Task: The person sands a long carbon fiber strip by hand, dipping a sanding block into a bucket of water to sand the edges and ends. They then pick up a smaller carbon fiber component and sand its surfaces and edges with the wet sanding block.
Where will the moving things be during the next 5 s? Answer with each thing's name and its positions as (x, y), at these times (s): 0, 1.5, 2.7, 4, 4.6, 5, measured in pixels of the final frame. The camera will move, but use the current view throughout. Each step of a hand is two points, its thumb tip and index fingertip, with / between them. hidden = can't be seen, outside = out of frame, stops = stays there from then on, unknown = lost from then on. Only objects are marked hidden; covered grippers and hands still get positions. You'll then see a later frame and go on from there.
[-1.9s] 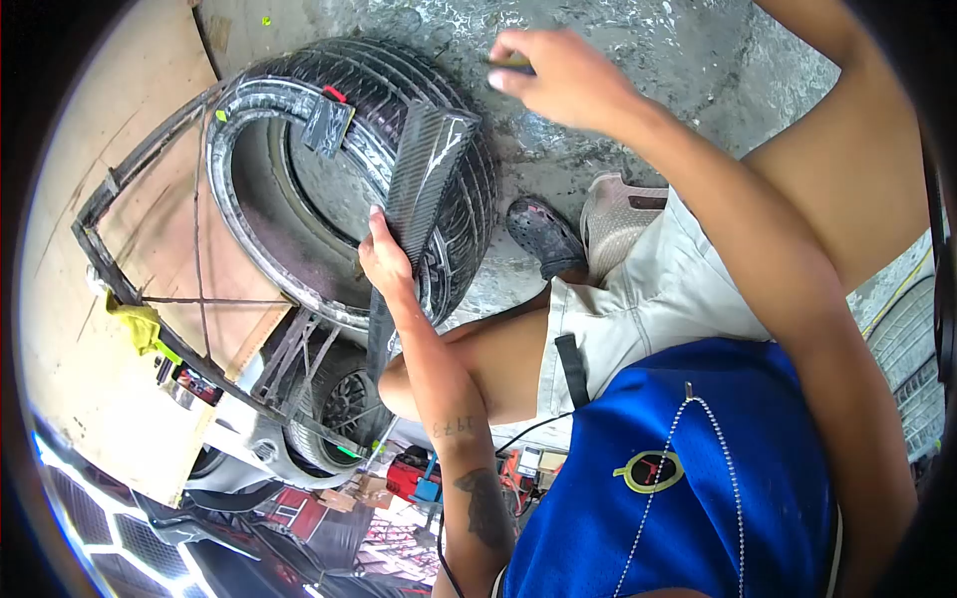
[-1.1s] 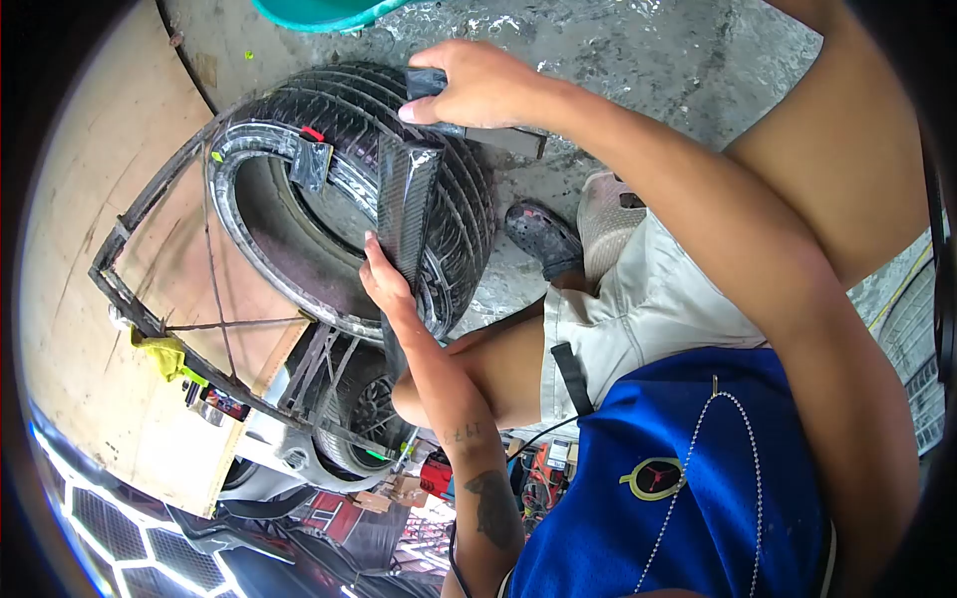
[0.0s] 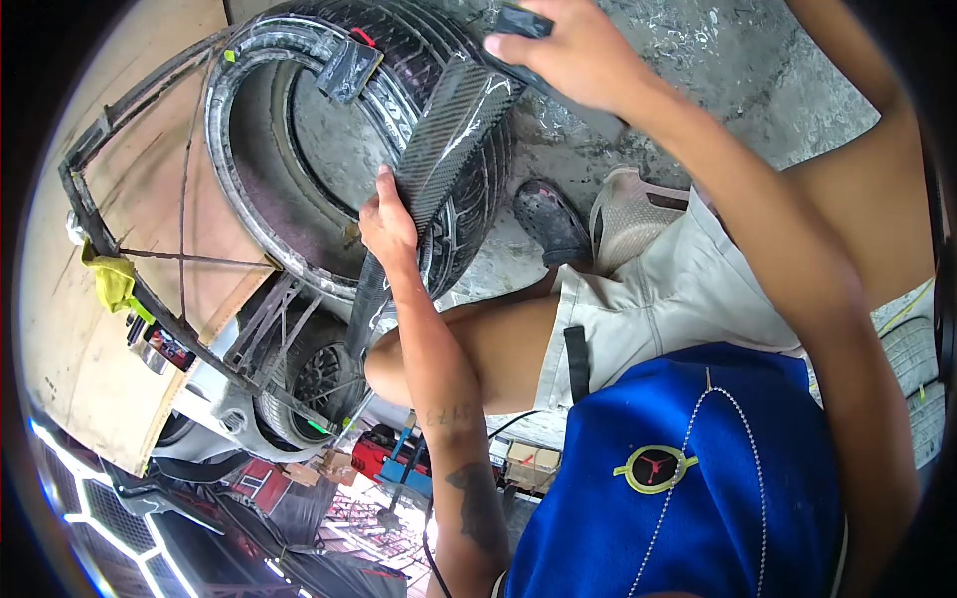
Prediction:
sanding block wrapped in dark sandpaper: (526, 40) (553, 60) (524, 39) (513, 39) (515, 36) (495, 34)
right hand: (501, 43)/(516, 42) (508, 48)/(533, 52) (495, 42)/(521, 48) (482, 38)/(508, 39) (475, 46)/(511, 45) (470, 42)/(504, 40)

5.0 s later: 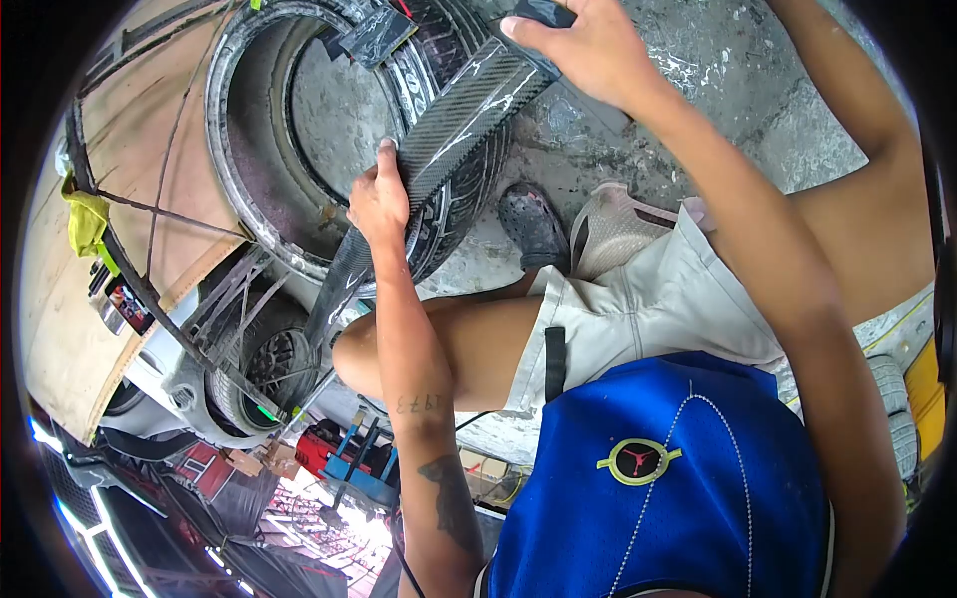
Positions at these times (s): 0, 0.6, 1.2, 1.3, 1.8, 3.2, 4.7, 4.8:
long carbon fiber strip: (416, 173) (414, 173) (415, 174) (414, 174) (414, 176) (405, 182) (374, 218) (375, 223)
sanding block wrapped in dark sandpaper: (541, 28) (561, 40) (579, 53) (567, 41) (570, 46) (596, 127) outside outside
right hand: (518, 30)/(546, 36) (524, 32)/(553, 41) (529, 41)/(560, 51) (521, 34)/(554, 43) (538, 42)/(560, 53) (594, 144)/(574, 54) outside outside

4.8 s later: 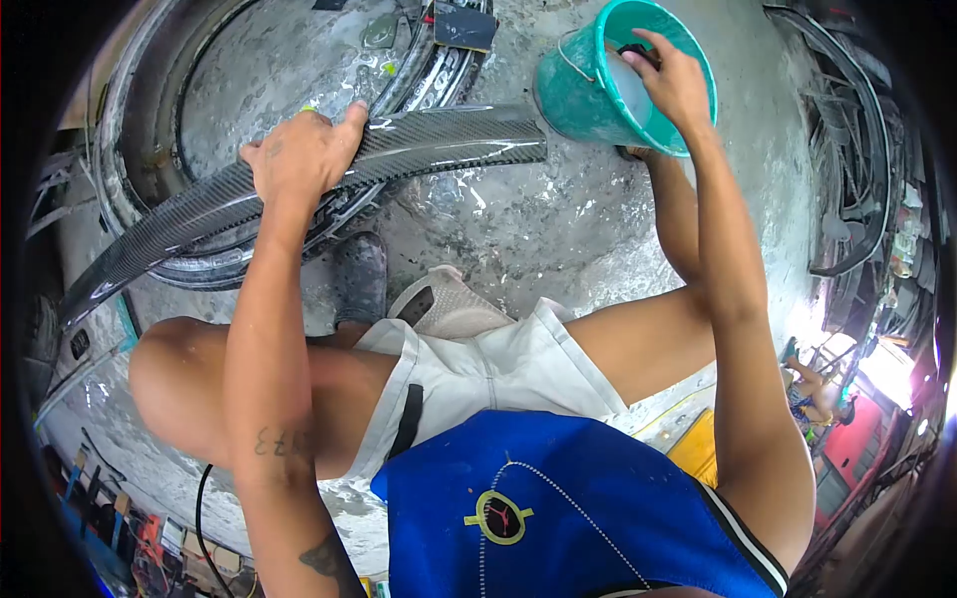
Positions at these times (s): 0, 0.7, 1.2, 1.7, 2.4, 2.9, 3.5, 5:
long carbon fiber strip: (262, 179) (261, 184) (259, 184) (254, 187) (341, 154) (334, 160) (338, 157) (343, 154)
sanding block wrapped in dark sandpaper: (637, 55) (575, 147) (576, 197) (601, 151) (566, 141) (575, 168) (570, 162) (569, 159)
right hand: (622, 56)/(629, 35) (571, 145)/(546, 99) (578, 202)/(544, 140) (580, 136)/(584, 128) (559, 128)/(558, 147) (564, 142)/(560, 153) (559, 143)/(557, 159) (557, 128)/(553, 142)

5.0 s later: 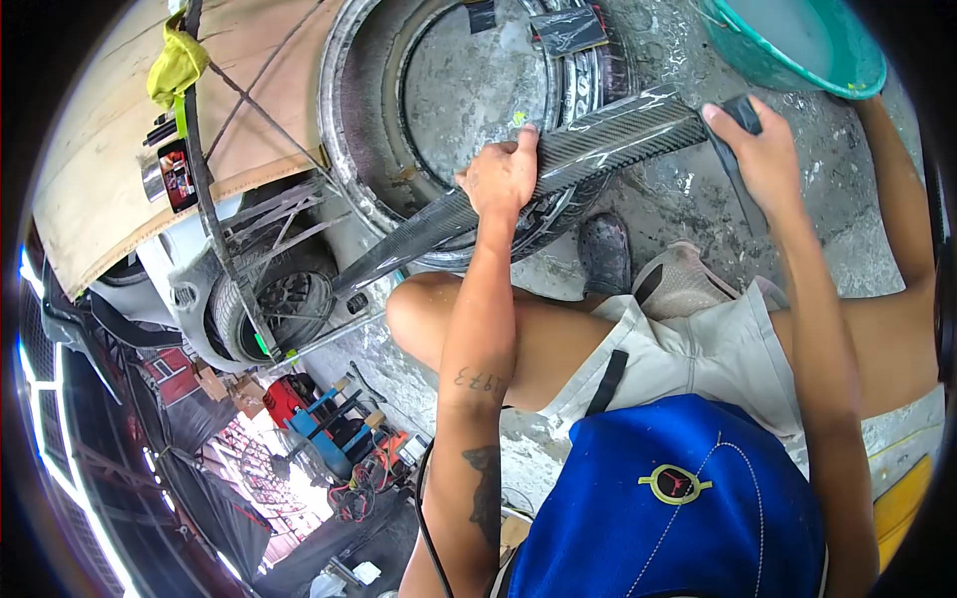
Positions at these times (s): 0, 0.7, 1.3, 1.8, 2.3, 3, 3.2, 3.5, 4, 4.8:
long carbon fiber strip: (538, 164) (535, 169) (539, 164) (532, 169) (527, 168) (530, 172) (528, 173) (539, 168) (552, 168) (521, 192)
sanding block wrapped in dark sandpaper: (733, 130) (730, 120) (739, 134) (717, 105) (712, 170) (736, 152) (731, 125) (767, 135) (742, 156) (767, 146)
left hand: (528, 123)/(518, 146) (528, 125)/(521, 151) (532, 123)/(514, 146) (530, 122)/(510, 146) (530, 124)/(518, 146) (525, 121)/(506, 146) (527, 122)/(510, 145) (541, 124)/(514, 121) (621, 141)/(646, 88) (611, 159)/(638, 116)
right hand: (703, 100)/(714, 113) (699, 98)/(711, 108) (710, 117)/(720, 119) (699, 89)/(716, 98) (718, 186)/(708, 130) (719, 121)/(727, 136) (716, 109)/(725, 130) (755, 120)/(751, 113) (726, 153)/(736, 112) (741, 133)/(751, 112)

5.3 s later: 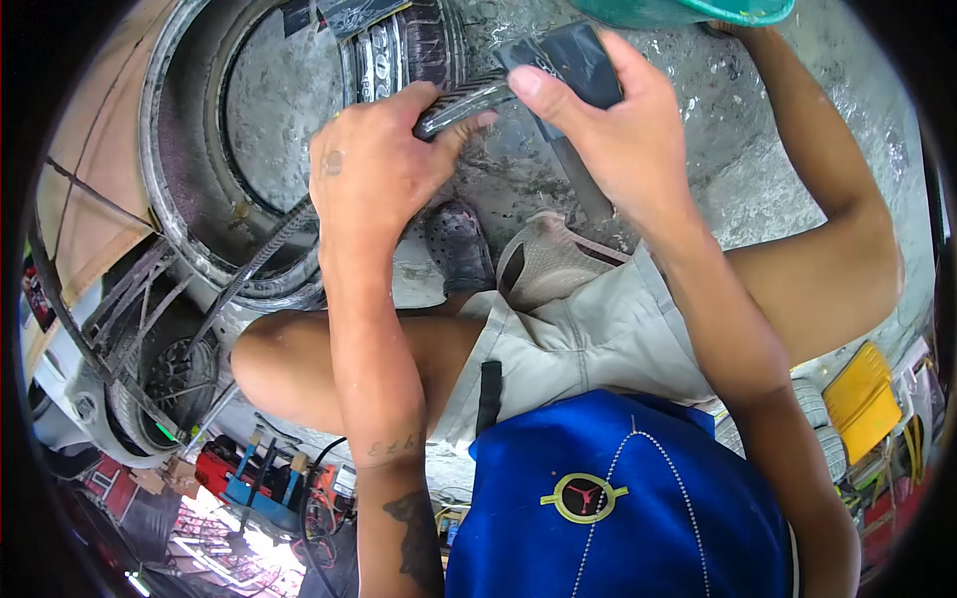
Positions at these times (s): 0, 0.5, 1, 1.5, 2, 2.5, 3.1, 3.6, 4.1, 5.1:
long carbon fiber strip: (307, 209) (307, 208) (311, 208) (312, 215) (307, 229) (318, 223) (309, 219) (311, 216) (315, 242) (303, 242)
sanding block wrapped in dark sandpaper: (568, 79) (579, 108) (547, 60) (562, 94) (558, 31) (571, 105) (570, 100) (561, 150) (536, 158) (491, 174)
left hand: (446, 124)/(435, 94) (439, 127)/(429, 97) (445, 134)/(432, 105) (443, 134)/(430, 113) (447, 139)/(432, 118) (444, 138)/(430, 114) (445, 133)/(427, 113) (448, 136)/(436, 100) (446, 177)/(434, 145) (432, 172)/(411, 140)
right hand: (532, 78)/(540, 64) (534, 80)/(544, 72) (512, 55)/(526, 62) (502, 72)/(527, 70) (519, 47)/(546, 34) (574, 108)/(543, 55) (512, 90)/(532, 68) (543, 135)/(522, 106) outside (532, 158)/(453, 165)

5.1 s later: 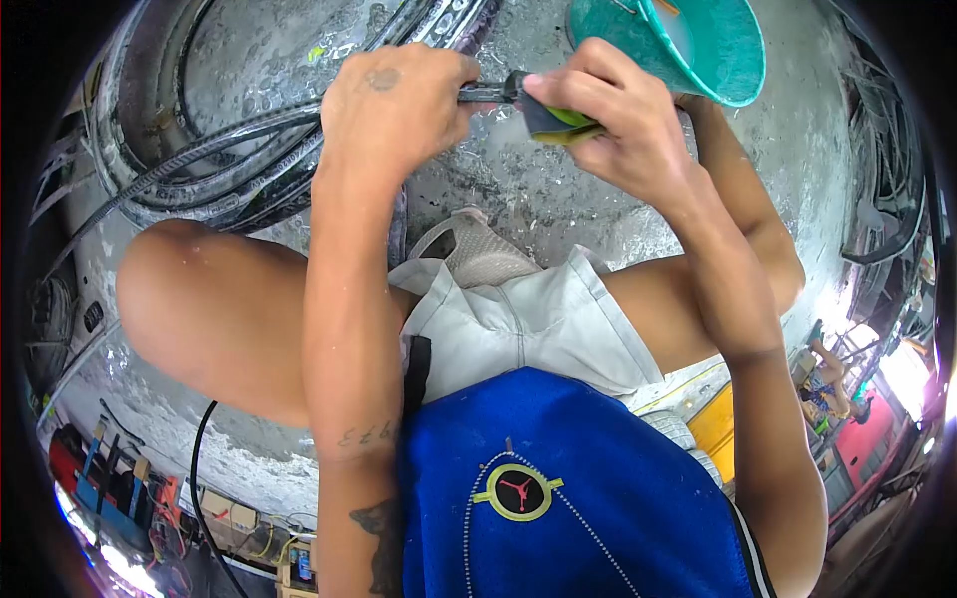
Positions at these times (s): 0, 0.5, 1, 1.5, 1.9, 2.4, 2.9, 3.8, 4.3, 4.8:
long carbon fiber strip: (284, 118) (287, 130) (299, 134) (290, 140) (281, 145) (280, 148) (276, 149) (283, 142) (308, 131) (335, 120)
sanding block wrapped in dark sandpaper: (556, 115) (629, 126) (631, 114) (583, 124) (591, 152) (584, 107) (590, 135) (642, 65) (564, 120) (595, 112)
left hand: (471, 101)/(464, 67) (458, 105)/(456, 77) (449, 121)/(454, 91) (452, 122)/(457, 89) (451, 124)/(456, 92) (446, 114)/(455, 98) (446, 112)/(453, 99) (451, 111)/(455, 75) (445, 110)/(451, 79) (439, 93)/(450, 64)
right hand: (584, 120)/(546, 89) (634, 135)/(610, 98) (601, 119)/(593, 63) (549, 109)/(580, 123) (555, 111)/(574, 125) (558, 85)/(567, 109) (559, 93)/(565, 110) (610, 50)/(623, 41) (546, 124)/(554, 51) (577, 111)/(587, 70)

